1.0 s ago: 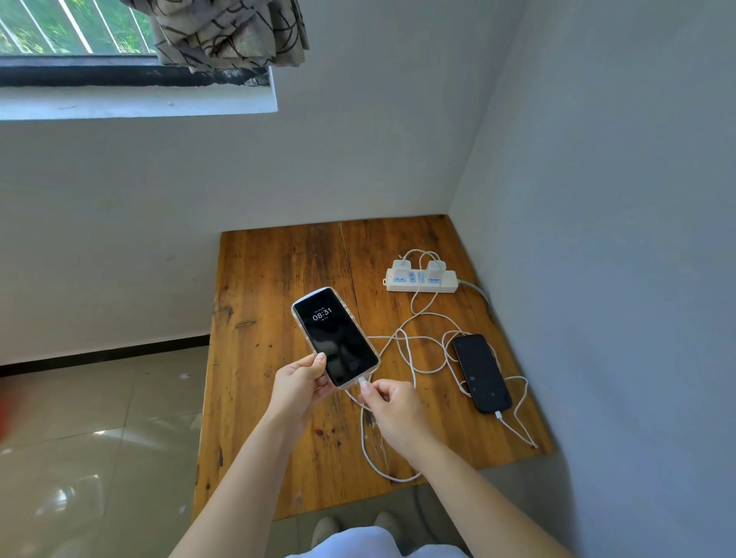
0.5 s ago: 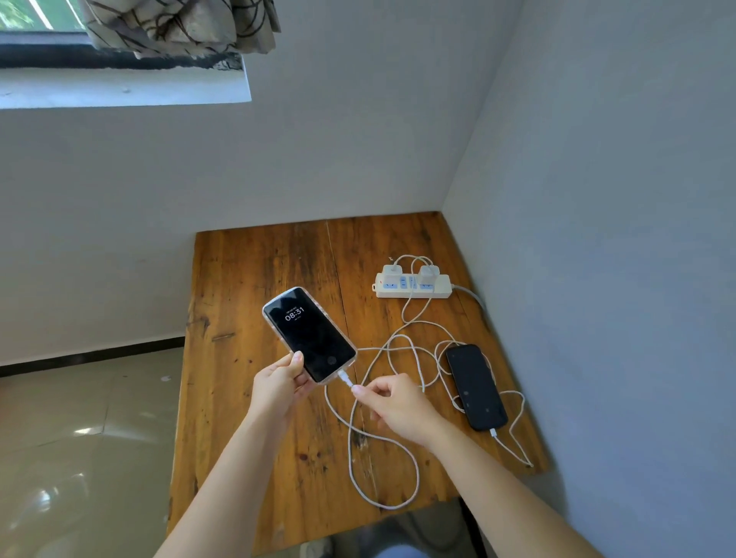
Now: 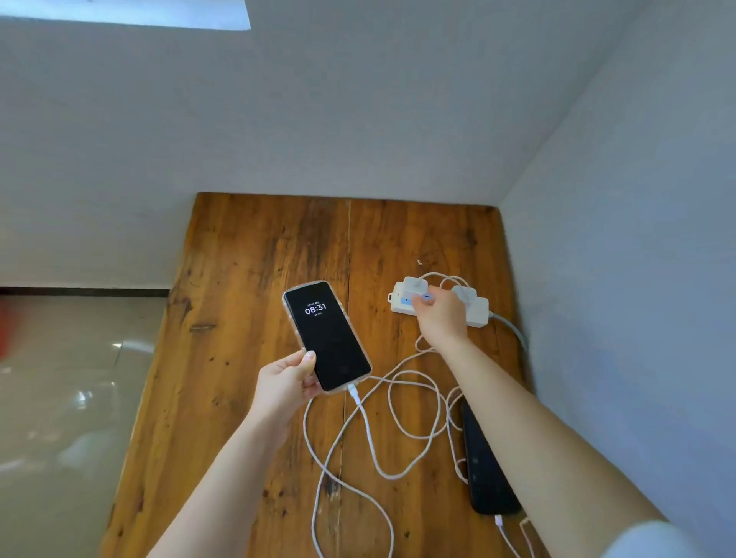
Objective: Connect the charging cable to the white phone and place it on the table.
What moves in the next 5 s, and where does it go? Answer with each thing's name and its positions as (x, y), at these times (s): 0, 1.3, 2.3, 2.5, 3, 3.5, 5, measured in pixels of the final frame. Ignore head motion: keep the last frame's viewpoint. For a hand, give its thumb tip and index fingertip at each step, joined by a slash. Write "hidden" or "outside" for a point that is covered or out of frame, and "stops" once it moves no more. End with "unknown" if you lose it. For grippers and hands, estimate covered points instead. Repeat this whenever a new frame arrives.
white phone in clear case: (327, 336) (294, 328) (258, 364) (261, 365) (256, 364) (241, 352) (262, 364)
white charging cable: (374, 458) (379, 447) (312, 517) (310, 520) (308, 527) (301, 539) (336, 522)
left hand: (313, 354)/(319, 350) (288, 350)/(300, 345) (248, 394)/(265, 388) (252, 398)/(269, 390) (245, 398)/(261, 386) (230, 383)/(242, 378) (246, 397)/(270, 384)
right hand: (414, 292)/(421, 289) (335, 366)/(336, 399) (303, 435)/(302, 480) (308, 438)/(300, 472) (302, 429)/(307, 462) (301, 425)/(296, 423) (305, 436)/(306, 433)

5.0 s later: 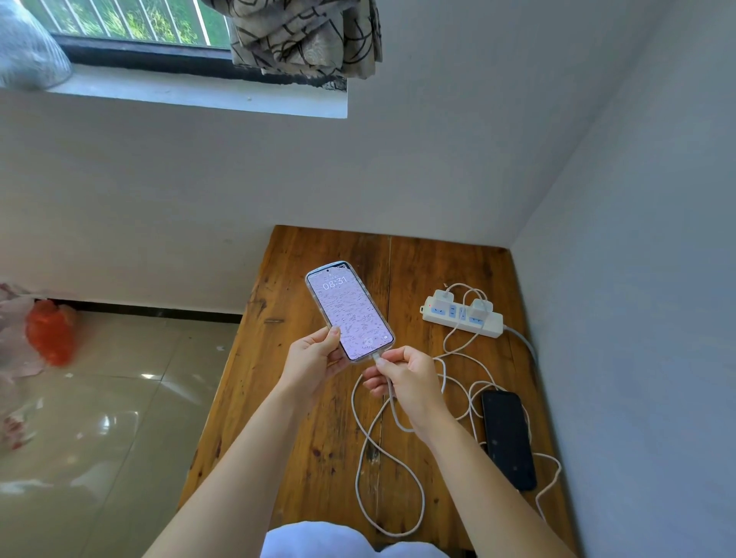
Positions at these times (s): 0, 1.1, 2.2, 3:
white phone in clear case: (350, 311) (353, 314) (359, 333) (365, 351)
white charging cable: (396, 421) (392, 427) (390, 436) (385, 444)
left hand: (339, 330)/(352, 327) (342, 333)/(355, 328) (347, 350)/(358, 345) (351, 372)/(362, 358)
right hand: (377, 357)/(376, 357) (378, 363)/(378, 365) (377, 376)/(387, 368) (376, 397)/(389, 375)

